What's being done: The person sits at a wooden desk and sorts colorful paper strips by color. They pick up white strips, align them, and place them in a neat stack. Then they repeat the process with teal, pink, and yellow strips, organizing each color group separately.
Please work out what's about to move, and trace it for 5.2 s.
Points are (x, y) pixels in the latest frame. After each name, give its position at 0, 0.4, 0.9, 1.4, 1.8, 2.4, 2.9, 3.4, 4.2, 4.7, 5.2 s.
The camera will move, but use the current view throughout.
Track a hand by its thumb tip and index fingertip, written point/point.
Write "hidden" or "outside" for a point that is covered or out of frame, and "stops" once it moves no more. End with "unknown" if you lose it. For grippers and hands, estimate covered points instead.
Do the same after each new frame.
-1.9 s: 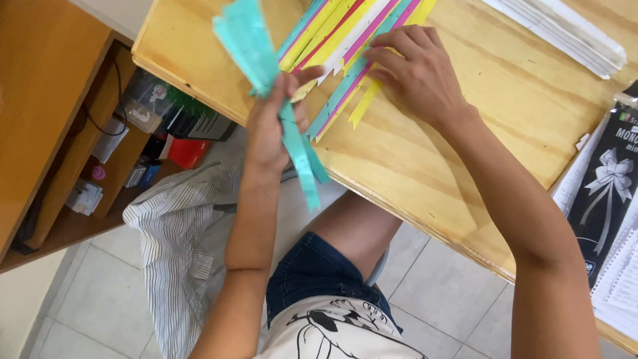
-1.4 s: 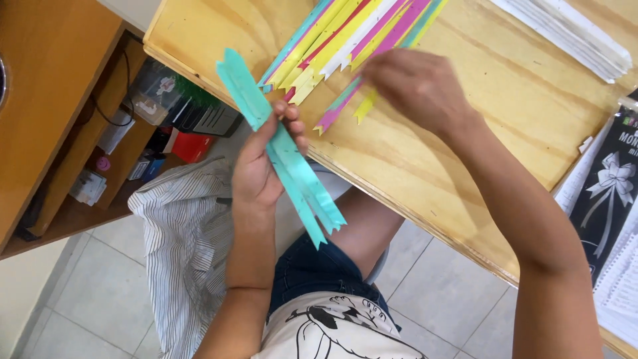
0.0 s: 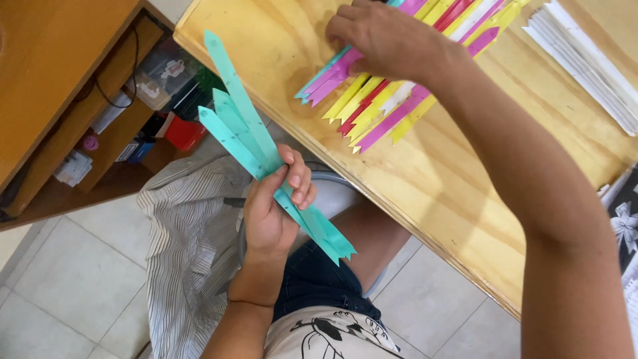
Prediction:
bunch of teal paper strips: (271, 172) (271, 174) (312, 157) (409, 164) (410, 171) (348, 165) (354, 168) (332, 161) (343, 179) (336, 167) (299, 192)
teal paper strip: hidden hidden (373, 33) (373, 33) (373, 33) (373, 33) (373, 33) (373, 33) (373, 33) (373, 33) (361, 35)
teal paper strip: hidden hidden (416, 66) (461, 98) (461, 98) (461, 98) (457, 85) hidden hidden hidden hidden
left hand: (286, 168)/(292, 164) (283, 167)/(288, 165) (321, 144)/(326, 138) (425, 144)/(436, 159) (438, 160)/(444, 163) (348, 136)/(359, 142) (364, 147)/(378, 144) (338, 137)/(343, 135) (345, 148)/(356, 139) (338, 143)/(353, 131) (298, 158)/(300, 164)
right hand: (351, 75)/(342, 50) (358, 58)/(360, 45) (392, 78)/(396, 66) (434, 180)/(432, 188) (423, 230)/(417, 234) (438, 119)/(452, 108) (466, 83)/(472, 89) (412, 86)/(414, 76) (417, 67)/(416, 58) (384, 191)/(366, 176) (348, 66)/(342, 42)

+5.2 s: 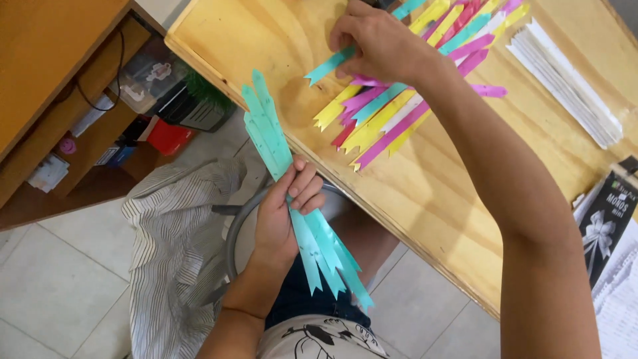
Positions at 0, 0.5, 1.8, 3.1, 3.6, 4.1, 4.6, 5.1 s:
bunch of teal paper strips: (297, 199) (339, 192) (315, 198) (437, 216) (626, 195) outside outside outside
teal paper strip: (419, 66) (419, 66) (445, 90) hidden hidden hidden hidden hidden
left hand: (296, 165)/(299, 172) (341, 163)/(353, 161) (317, 174)/(324, 177) (456, 194)/(469, 200) outside/(628, 221) (569, 231)/(602, 189) (575, 257)/(605, 182) (518, 254)/(541, 179)
right hand: (344, 75)/(339, 52) (353, 44)/(356, 48) (381, 122)/(373, 107) (475, 291)/(478, 273) (563, 263)/(631, 201) outside outside (620, 220)/(609, 231)

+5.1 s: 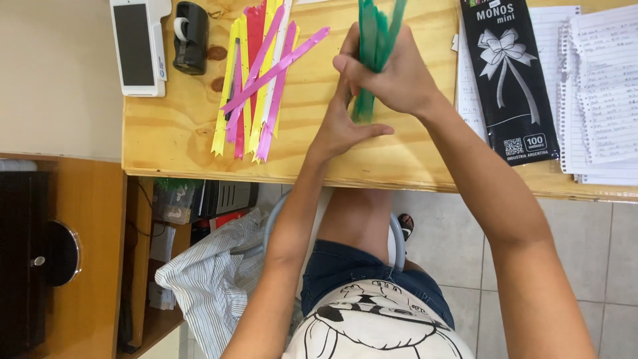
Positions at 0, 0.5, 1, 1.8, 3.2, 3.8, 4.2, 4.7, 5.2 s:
bunch of teal paper strips: (374, 55) (376, 48) (375, 48) (388, 119) (346, 125) (397, 93) (417, 81) (421, 72) (418, 75)
left hand: (392, 125)/(362, 59) (387, 100)/(369, 89) (383, 105)/(369, 71) (358, 144)/(347, 108) (325, 143)/(318, 111) (372, 42)/(385, 45) (415, 29)/(426, 24) (411, 4)/(436, 3) (253, 39)/(254, 38)
right hand: (334, 56)/(348, 66) (337, 33)/(359, 66) (346, 56)/(361, 77) (370, 127)/(372, 111) (383, 126)/(381, 116) (406, 118)/(420, 108) (419, 102)/(427, 96) (407, 118)/(431, 95) (468, 169)/(474, 162)

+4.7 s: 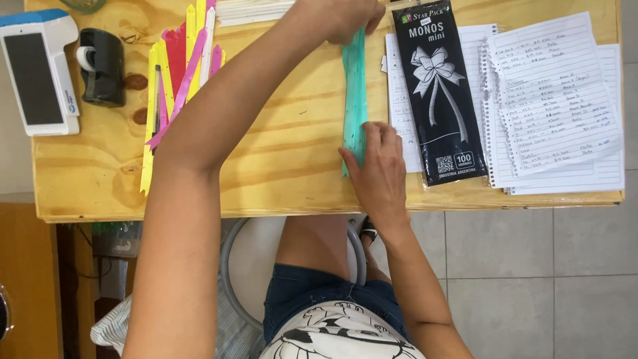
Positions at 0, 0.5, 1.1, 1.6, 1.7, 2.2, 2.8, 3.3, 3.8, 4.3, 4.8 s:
bunch of pink paper strips: (180, 121) (180, 121) (205, 112) (261, 154) (257, 155) (281, 153) (284, 153) (304, 157) (292, 165) (294, 156) (285, 166)
left hand: (337, 30)/(362, 29) (165, 81)/(167, 79) (215, 120)/(207, 125) (202, 117)/(200, 113) (194, 117)/(199, 113) (195, 124)/(200, 117) (279, 153)/(275, 135) (168, 111)/(156, 105) (171, 109)/(161, 107) (207, 123)/(204, 122) (226, 115)/(207, 107)
right hand: (343, 149)/(363, 126) (403, 203)/(407, 195) (254, 141)/(254, 123) (278, 129)/(273, 131) (275, 131)/(270, 134) (293, 119)/(287, 124) (304, 118)/(276, 122) (318, 129)/(303, 119) (309, 136)/(294, 135) (300, 143)/(288, 137) (307, 134)/(283, 146)

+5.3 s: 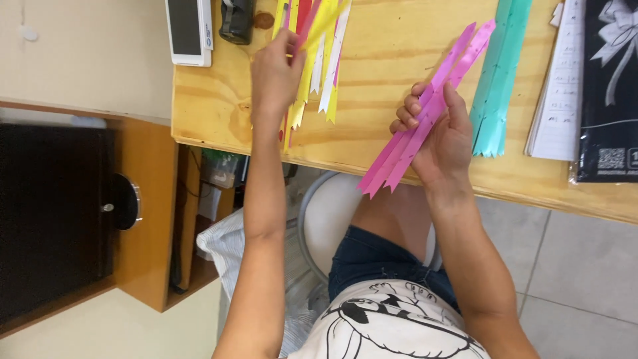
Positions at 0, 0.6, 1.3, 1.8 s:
bunch of pink paper strips: (427, 112) (406, 113) (409, 107) (420, 105)
left hand: (311, 51)/(303, 49) (334, 47)/(323, 45) outside outside
right hand: (446, 83)/(418, 92) (423, 87)/(392, 87) (402, 97)/(395, 98) (416, 92)/(404, 92)

